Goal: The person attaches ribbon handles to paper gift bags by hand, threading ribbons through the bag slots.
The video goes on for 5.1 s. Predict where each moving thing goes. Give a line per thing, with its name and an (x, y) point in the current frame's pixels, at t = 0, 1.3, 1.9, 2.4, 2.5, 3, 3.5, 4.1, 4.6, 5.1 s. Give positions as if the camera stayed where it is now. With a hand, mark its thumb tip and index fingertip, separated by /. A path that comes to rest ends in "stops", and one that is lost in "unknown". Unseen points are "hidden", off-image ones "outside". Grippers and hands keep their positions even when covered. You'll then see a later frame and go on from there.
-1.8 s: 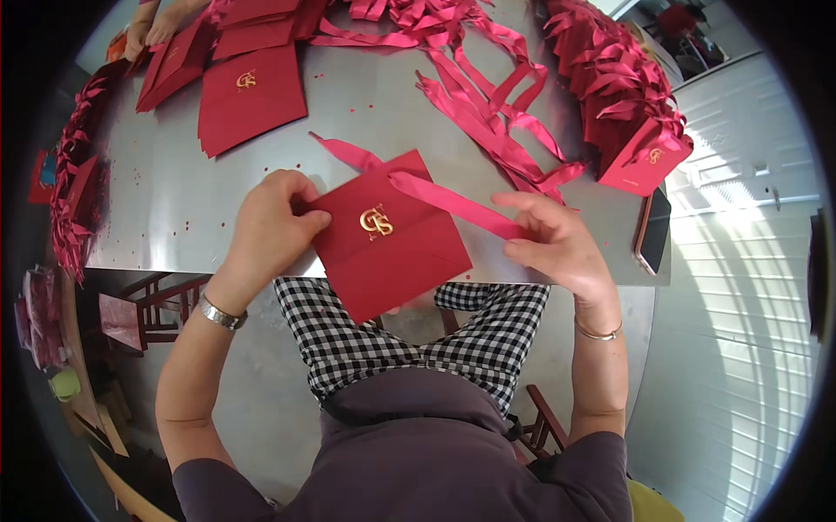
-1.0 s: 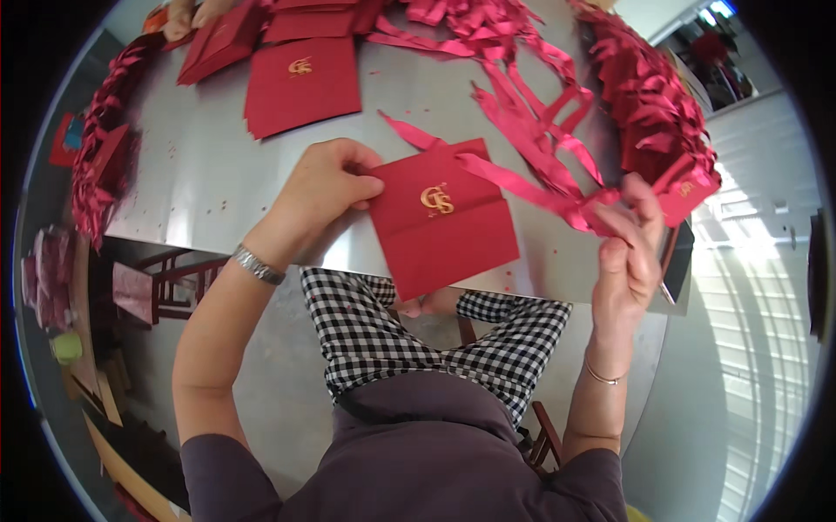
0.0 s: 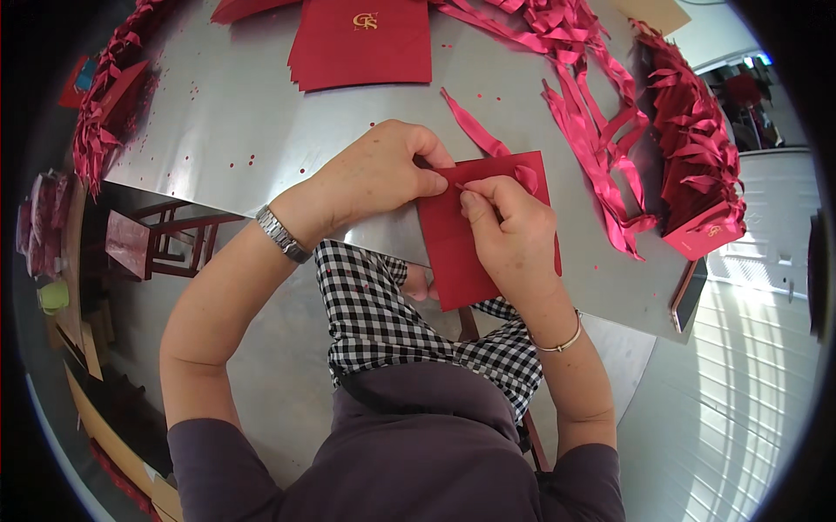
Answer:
red paper gift bag with gold logo: (468, 241) (471, 234) (469, 238) (470, 240) (536, 191) (475, 226) (482, 235) (503, 213) (501, 214) (508, 214)
pink satin ribbon: (525, 179) (530, 171) (523, 167) (514, 145) (520, 152) (533, 153) (545, 163) (536, 195) (495, 180) (498, 164)
left hand: (432, 186)/(435, 180) (430, 175)/(438, 171) (425, 179)/(433, 178) (431, 176)/(432, 167) (432, 177)/(436, 169) (443, 172)/(450, 170) (456, 187)/(459, 183) (431, 176)/(434, 174) (381, 119)/(388, 115) (478, 196)/(489, 164)
right hand: (461, 195)/(471, 193) (473, 193)/(478, 187) (461, 182)/(474, 193) (458, 176)/(470, 177) (454, 187)/(465, 187) (459, 178)/(480, 160) (460, 197)/(484, 175) (491, 260)/(580, 198) (485, 271)/(533, 212) (483, 267)/(527, 213)

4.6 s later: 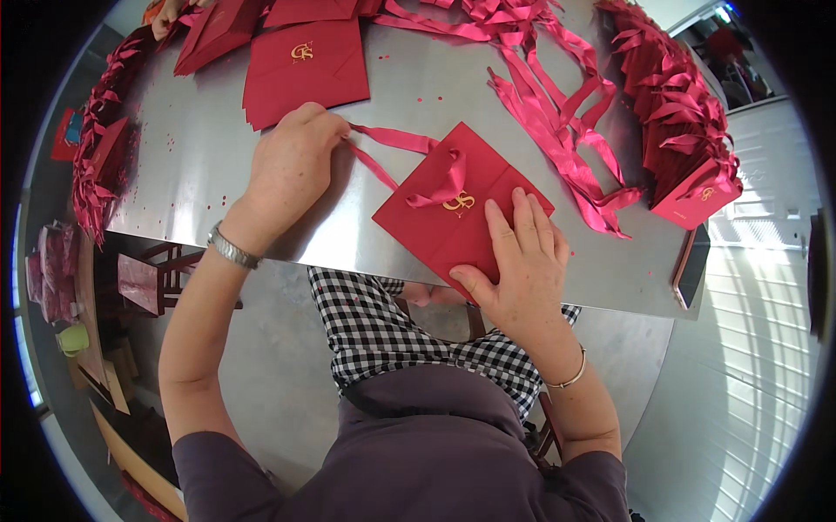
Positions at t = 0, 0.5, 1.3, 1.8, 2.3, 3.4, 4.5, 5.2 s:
red paper gift bag with gold logo: (464, 213) (471, 212) (462, 209) (460, 211) hidden (452, 204) (433, 211) (436, 239)
pink satin ribbon: (455, 180) (452, 164) (437, 187) (418, 175) (423, 177) (412, 171) (399, 105) (445, 116)
pink satin ribbon: hidden hidden hidden hidden hidden hidden (592, 143) (568, 204)
left hand: (334, 142)/(341, 137) (438, 199)/(441, 166) (359, 150)/(372, 137) (318, 124)/(322, 124) (390, 114)/(393, 101) (446, 137)/(439, 112) (381, 181)/(379, 159) (441, 186)/(435, 168)

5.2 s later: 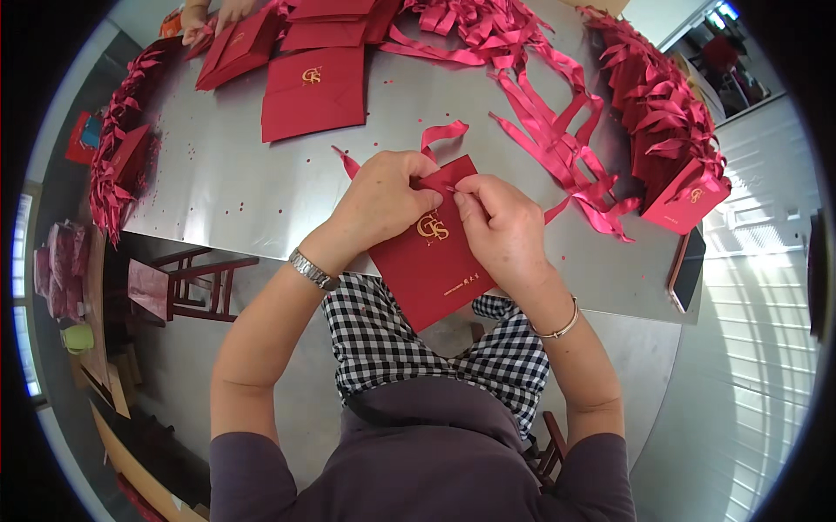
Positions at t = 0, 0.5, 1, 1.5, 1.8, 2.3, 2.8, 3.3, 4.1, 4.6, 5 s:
red paper gift bag with gold logo: (434, 248) (435, 254) (440, 254) (437, 257) (431, 260) (436, 252) (434, 241) (441, 241) (453, 243) (453, 248) (445, 258)
pink satin ribbon: (441, 134) (439, 140) (435, 141) (444, 144) (451, 150) (451, 147) (437, 140) (447, 138) (471, 140) (476, 142) (487, 158)
pink satin ribbon: (555, 210) (549, 203) (546, 199) (546, 200) (544, 206) (465, 215) (460, 212) (467, 216) (513, 205) (505, 225) (482, 204)
left hand: (438, 199)/(433, 183) (433, 204)/(432, 192) (431, 202)/(434, 191) (428, 206)/(437, 191) (427, 186)/(434, 182) (416, 186)/(425, 181) (388, 157)/(392, 153) (373, 229)/(368, 208) (387, 219)/(381, 201) (391, 217)/(383, 205) (401, 218)/(396, 203)
right hand: (462, 194)/(466, 192) (455, 197)/(463, 197) (452, 197)/(459, 193) (449, 200)/(456, 184) (443, 211)/(455, 195) (448, 224)/(470, 182) (468, 227)/(481, 232) (465, 234)/(483, 224) (615, 267)/(619, 259) (649, 254)/(643, 229) (441, 238)/(438, 229)

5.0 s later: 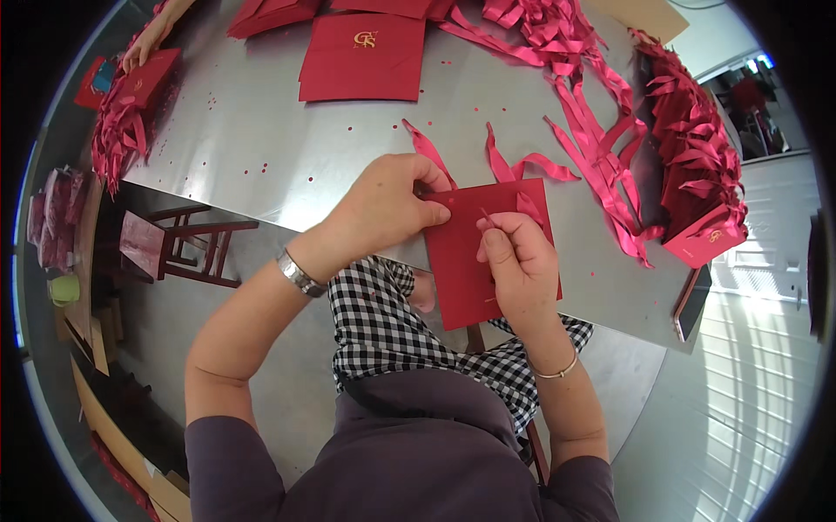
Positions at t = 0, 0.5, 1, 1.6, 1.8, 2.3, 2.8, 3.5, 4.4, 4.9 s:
red paper gift bag with gold logo: (481, 256) (467, 258) (458, 255) (461, 258) (464, 255) (459, 260) (499, 221) (482, 182) hidden hidden
pink satin ribbon: (539, 163) (541, 163) (536, 157) (537, 159) (539, 156) (527, 158) (517, 147) hidden hidden hidden
pink satin ribbon: (529, 209) (533, 218) (529, 211) (531, 209) (533, 209) (527, 207) (485, 168) hidden hidden hidden
left hand: (442, 208)/(437, 191) (438, 218)/(441, 210) (433, 215)/(432, 206) (438, 215)/(440, 205) (438, 210)/(442, 203) (434, 213)/(435, 204) (406, 202)/(402, 193) (428, 168)/(407, 161) (430, 177)/(410, 157) (437, 189)/(422, 170)
right hand: (483, 236)/(480, 226) (469, 235)/(472, 239) (459, 219)/(472, 236) (464, 222)/(479, 235) (465, 222)/(479, 234) (459, 217)/(474, 232) (420, 225)/(424, 222) (432, 198)/(445, 186) (445, 212)/(453, 205) (439, 191)/(438, 185)

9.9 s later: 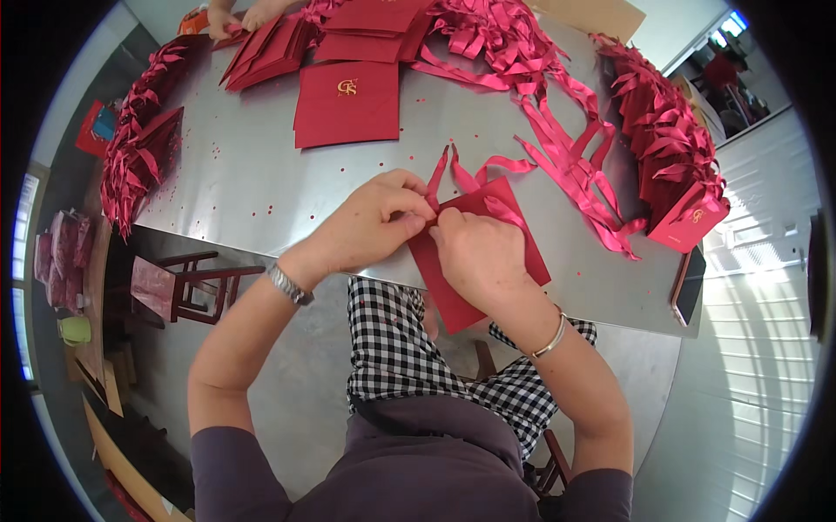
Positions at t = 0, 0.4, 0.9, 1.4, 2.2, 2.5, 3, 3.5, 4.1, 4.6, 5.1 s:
red paper gift bag with gold logo: (455, 271) (459, 270) (458, 274) (469, 238) (464, 245) (465, 245) (461, 246) (463, 247) (457, 245) (438, 268) (688, 236)
pink satin ribbon: (503, 163) (505, 165) (488, 164) (470, 152) (470, 152) (471, 154) (468, 154) (468, 154) (463, 151) (460, 173) (682, 117)
pink satin ribbon: (506, 211) (503, 212) (497, 215) (484, 223) (458, 223) (457, 224) (436, 215) (434, 216) (428, 213) (405, 234) (697, 202)
left hand: (417, 218)/(426, 213) (421, 210)/(433, 209) (412, 231)/(422, 228) (398, 230)/(407, 227) (335, 148)/(343, 137) (420, 176)/(425, 171) (385, 165)/(396, 151) (379, 204)/(382, 199) (347, 186)/(349, 179) (387, 296)/(384, 279) (664, 236)/(655, 225)
right hand: (438, 228)/(453, 235) (437, 231)/(454, 238) (428, 248)/(455, 250) (452, 282)/(456, 264) (468, 294)/(514, 220) (468, 294)/(508, 225) (468, 294)/(508, 227) (468, 295)/(507, 231) (466, 292)/(504, 229) (445, 317)/(482, 260) (591, 300)/(624, 280)

